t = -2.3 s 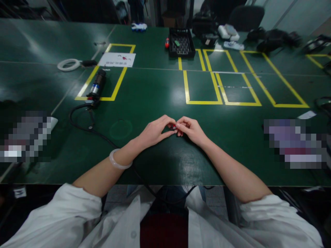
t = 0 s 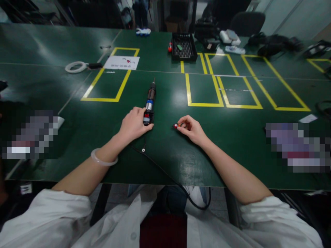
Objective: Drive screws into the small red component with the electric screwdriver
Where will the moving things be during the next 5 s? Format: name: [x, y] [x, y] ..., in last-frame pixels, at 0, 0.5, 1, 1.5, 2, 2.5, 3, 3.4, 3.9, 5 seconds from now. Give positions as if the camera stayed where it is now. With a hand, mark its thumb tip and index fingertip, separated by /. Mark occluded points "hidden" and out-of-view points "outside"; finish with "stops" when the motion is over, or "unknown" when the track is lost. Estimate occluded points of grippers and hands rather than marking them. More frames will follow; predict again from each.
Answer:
black corded electric screwdriver: [150, 104] [176, 112] [178, 112] [174, 111] [124, 97] [102, 89] [104, 89] stops
small red component: [175, 126] [176, 128] [176, 128] [168, 128] [115, 112] [95, 102] [130, 105] [176, 129] [175, 127] [175, 126]
left hand: [152, 125]/[146, 110] [173, 135]/[171, 119] [174, 134]/[172, 120] [170, 130]/[165, 117] [123, 114]/[115, 103] [103, 104]/[90, 96] [129, 100]/[129, 100] [178, 128]/[182, 118] [175, 130]/[179, 118] [174, 128]/[175, 126]

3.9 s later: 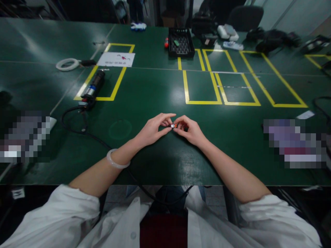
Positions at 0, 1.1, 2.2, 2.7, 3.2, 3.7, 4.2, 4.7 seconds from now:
black corded electric screwdriver: [94, 87] [94, 87] [94, 87] [130, 96] [170, 108] [172, 110] [172, 108] [132, 97]
small red component: [172, 126] [172, 125] [174, 126] [173, 126] [175, 125] [172, 127] [170, 126] [125, 113]
left hand: [171, 129]/[176, 116] [171, 127]/[172, 125] [96, 109]/[89, 99] [135, 116]/[127, 105] [169, 131]/[165, 115] [171, 132]/[169, 116] [172, 127]/[166, 112] [133, 113]/[124, 101]

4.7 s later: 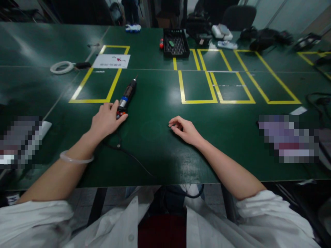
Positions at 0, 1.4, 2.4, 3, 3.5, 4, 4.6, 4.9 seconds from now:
black corded electric screwdriver: [126, 99] [94, 89] [94, 89] [94, 89] [94, 89] [95, 89] [113, 95] [144, 102]
small red component: [121, 114] [164, 125] [167, 126] stops
left hand: [128, 115]/[119, 102] [164, 122]/[168, 112] [166, 129]/[171, 115] [166, 130]/[172, 116] [161, 126]/[164, 111] [103, 107]/[91, 101] [119, 114]/[113, 102] [148, 123]/[143, 107]

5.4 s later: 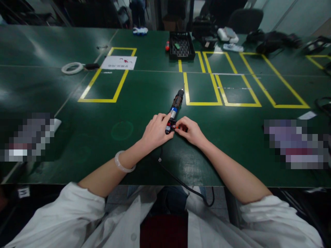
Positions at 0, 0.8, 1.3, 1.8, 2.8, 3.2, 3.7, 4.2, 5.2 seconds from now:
black corded electric screwdriver: [174, 110] [174, 108] [130, 96] [108, 88] stops
small red component: [174, 127] [171, 125] [126, 111] [103, 102] [105, 95] [135, 104] [175, 126] stops
left hand: [172, 131]/[172, 115] [171, 127]/[169, 112] [132, 112]/[125, 100] [109, 103]/[101, 92] [109, 99]/[105, 94] [134, 104]/[132, 102] [175, 125]/[171, 123] [174, 129]/[173, 124] [174, 128]/[174, 124]

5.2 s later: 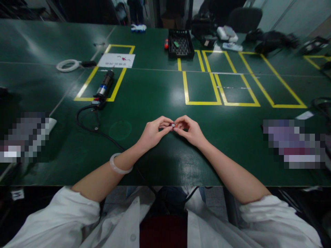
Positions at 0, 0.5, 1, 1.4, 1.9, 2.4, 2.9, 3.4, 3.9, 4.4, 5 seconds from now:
black corded electric screwdriver: [104, 87] [104, 87] [104, 87] [104, 87] [127, 94] [149, 101] [170, 108] [172, 110] [172, 108] [132, 97] [96, 85]
small red component: [173, 125] [174, 127] [173, 125] [173, 125] [174, 125] [173, 126] [175, 124] [172, 125] [170, 126] [126, 113] [92, 99]
left hand: [174, 128]/[173, 124] [174, 129]/[173, 127] [173, 127]/[172, 124] [162, 121]/[161, 110] unknown
right hand: [173, 129]/[175, 125] [175, 124]/[176, 125] [174, 128]/[177, 124] [175, 128]/[175, 126] [176, 128]/[176, 125] [175, 127]/[176, 124] [177, 126]/[177, 125] [175, 128]/[174, 127] [176, 126]/[175, 127] [176, 128]/[176, 131] [175, 129]/[175, 132]

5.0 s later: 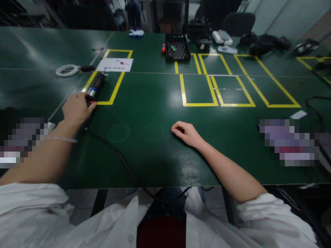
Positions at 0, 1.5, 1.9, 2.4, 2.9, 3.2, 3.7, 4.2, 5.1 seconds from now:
black corded electric screwdriver: [94, 89] [91, 90] [91, 90] [91, 90] [91, 90] [91, 90] [92, 89] [108, 94] [167, 112]
small red component: [90, 103] [170, 128] stops
left hand: [99, 101]/[89, 96] [169, 131]/[172, 119] [169, 131]/[172, 121] [169, 131]/[169, 129] [169, 130]/[169, 128] [163, 123]/[164, 119] [97, 105]/[87, 99] [117, 112]/[107, 101] [168, 135]/[165, 120]

